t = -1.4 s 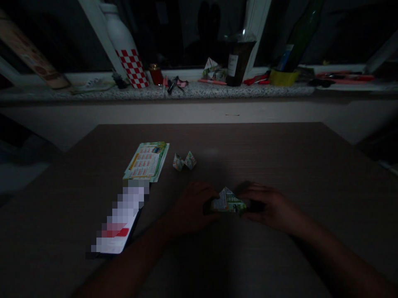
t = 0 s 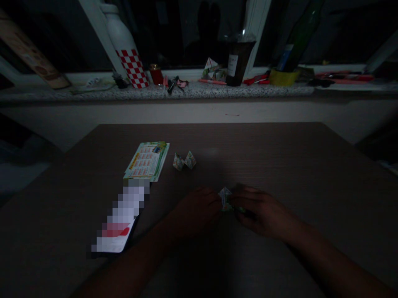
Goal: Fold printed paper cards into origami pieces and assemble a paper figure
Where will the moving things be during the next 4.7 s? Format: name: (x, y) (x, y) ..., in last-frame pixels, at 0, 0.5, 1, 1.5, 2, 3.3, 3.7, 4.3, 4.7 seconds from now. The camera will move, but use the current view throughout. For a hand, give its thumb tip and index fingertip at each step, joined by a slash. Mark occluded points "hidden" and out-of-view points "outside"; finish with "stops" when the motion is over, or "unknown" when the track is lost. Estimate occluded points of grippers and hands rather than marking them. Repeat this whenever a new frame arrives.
folded green and white printed paper: (226, 200) (227, 197) (226, 199) (226, 199) (226, 199) (227, 197) (229, 196) (231, 187) (234, 189)
left hand: (221, 213)/(222, 213) (222, 211)/(226, 209) (220, 200)/(226, 201) (221, 198)/(224, 198) (221, 197)/(224, 198) (221, 198)/(224, 199) (222, 198)/(226, 200) (226, 195)/(225, 196) (229, 198)/(227, 199)
right hand: (239, 214)/(227, 211) (237, 210)/(226, 208) (235, 203)/(222, 200) (233, 201)/(225, 199) (231, 197)/(226, 200) (234, 196)/(234, 200) (233, 200)/(238, 198) (233, 197)/(231, 191) (234, 197)/(235, 204)

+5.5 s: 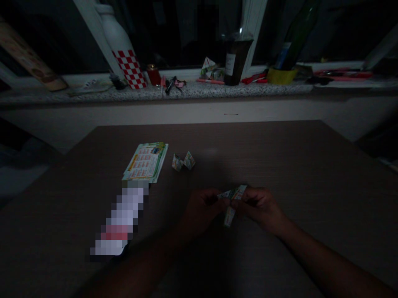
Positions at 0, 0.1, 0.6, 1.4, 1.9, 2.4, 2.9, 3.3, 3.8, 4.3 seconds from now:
folded green and white printed paper: (232, 200) (232, 201) (233, 210) (233, 213) (231, 211) (229, 200) (226, 193) (225, 191) (216, 183) (216, 184)
left hand: (230, 201)/(228, 204) (231, 203)/(229, 205) (233, 207)/(234, 215) (234, 212)/(233, 220) (231, 209)/(229, 216) (229, 199)/(228, 205) (225, 194)/(226, 200) (224, 192)/(224, 197) (217, 184)/(217, 189) (218, 185)/(217, 190)
right hand: (233, 202)/(237, 211) (233, 204)/(238, 214) (235, 205)/(239, 219) (238, 202)/(242, 220) (258, 180)/(251, 207) (231, 203)/(237, 217) (226, 209)/(230, 210) (226, 208)/(229, 214) (227, 211)/(223, 201) (230, 202)/(226, 195)

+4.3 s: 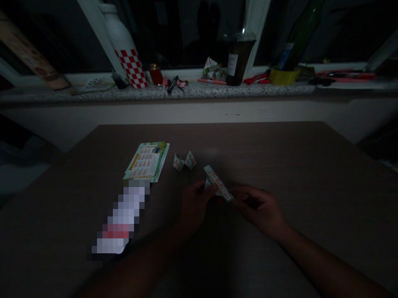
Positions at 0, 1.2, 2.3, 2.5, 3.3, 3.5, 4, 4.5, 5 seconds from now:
folded green and white printed paper: (217, 184) (218, 187) (228, 198) (226, 188) (221, 190) (221, 191) stops
left hand: (219, 185)/(218, 190) (219, 187)/(222, 198) (225, 202)/(229, 198) (219, 195)/(220, 187) (228, 195)/(223, 200) (227, 197)/(224, 201) (229, 199)/(226, 202) (230, 199)/(225, 204) (223, 189)/(223, 199)
right hand: (232, 202)/(227, 195) (237, 199)/(234, 196) (233, 210)/(229, 205) (238, 205)/(234, 201) (237, 199)/(237, 192) (235, 196)/(233, 200) (237, 199)/(246, 217) (238, 199)/(249, 218) (243, 198)/(247, 222)

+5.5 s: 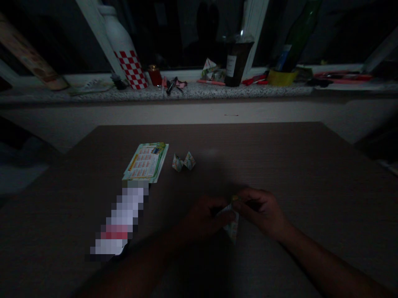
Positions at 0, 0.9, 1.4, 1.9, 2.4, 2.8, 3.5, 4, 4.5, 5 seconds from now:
folded green and white printed paper: (231, 219) (217, 200) (225, 198) (230, 196) (230, 186) (229, 185) (226, 182) (226, 182) (223, 183) (224, 185)
left hand: (234, 216)/(228, 223) (218, 188)/(231, 216) (213, 199)/(220, 180) (226, 202)/(222, 215) (216, 186)/(218, 195) (217, 187)/(216, 197) (215, 186)/(214, 188) (212, 185)/(213, 185) (217, 190)/(216, 182) (216, 190)/(217, 184)
right hand: (233, 203)/(234, 207) (237, 209)/(236, 219) (240, 191)/(248, 213) (245, 188)/(248, 214) (246, 187)/(249, 210) (243, 187)/(244, 204) (239, 188)/(234, 185) (235, 191)/(236, 185) (238, 190)/(235, 186) (239, 190)/(236, 189)

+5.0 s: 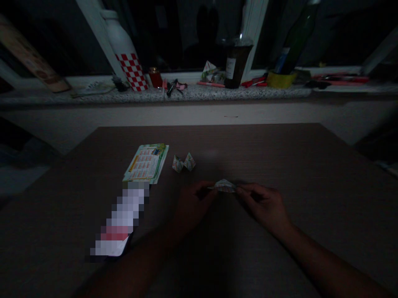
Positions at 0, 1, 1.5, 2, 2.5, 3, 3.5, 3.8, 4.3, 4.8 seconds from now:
folded green and white printed paper: (224, 186) (224, 194) (223, 192) (229, 191) (231, 200) (224, 189) (233, 198) (233, 201) (232, 200) (230, 197)
left hand: (216, 191)/(217, 185) (220, 200)/(219, 193) (224, 203)/(222, 200) (222, 198)/(220, 198) (222, 192)/(220, 211) (215, 186)/(216, 203) (223, 202)/(227, 192) (225, 205)/(227, 207) (224, 205)/(225, 207) (222, 197)/(218, 197)
right hand: (239, 191)/(236, 190) (238, 198)/(232, 191) (233, 204)/(225, 194) (239, 193)/(236, 188) (238, 202)/(233, 192) (236, 201)/(233, 196) (241, 208)/(239, 212) (242, 203)/(237, 203) (240, 202)/(237, 203) (238, 198)/(243, 198)

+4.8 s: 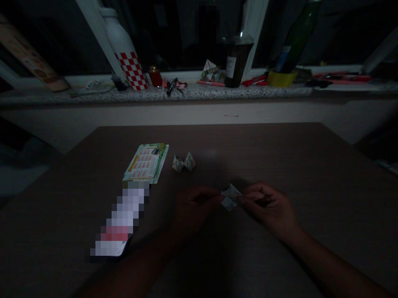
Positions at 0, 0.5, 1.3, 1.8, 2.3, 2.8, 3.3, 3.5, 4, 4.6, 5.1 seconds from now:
folded green and white printed paper: (231, 197) (227, 205) (230, 208) (232, 210) (229, 211) (226, 214) (224, 206) (224, 206) (226, 207) hidden hidden
left hand: (222, 197)/(219, 197) (226, 201)/(230, 202) (227, 203)/(227, 205) (227, 204)/(227, 210) (226, 204)/(224, 211) (221, 204)/(218, 210) (218, 197)/(214, 204) (217, 197)/(214, 204) (219, 198)/(217, 203) (228, 210)/(230, 210) (228, 212)/(230, 211)
right hand: (238, 198)/(244, 198) (236, 207)/(232, 201) (233, 205)/(232, 205) (233, 206)/(232, 206) (231, 206)/(230, 208) (232, 207)/(229, 207) (234, 202)/(232, 203) (235, 203)/(232, 204) (237, 204)/(236, 208) (236, 213)/(230, 212) (239, 216)/(234, 218)

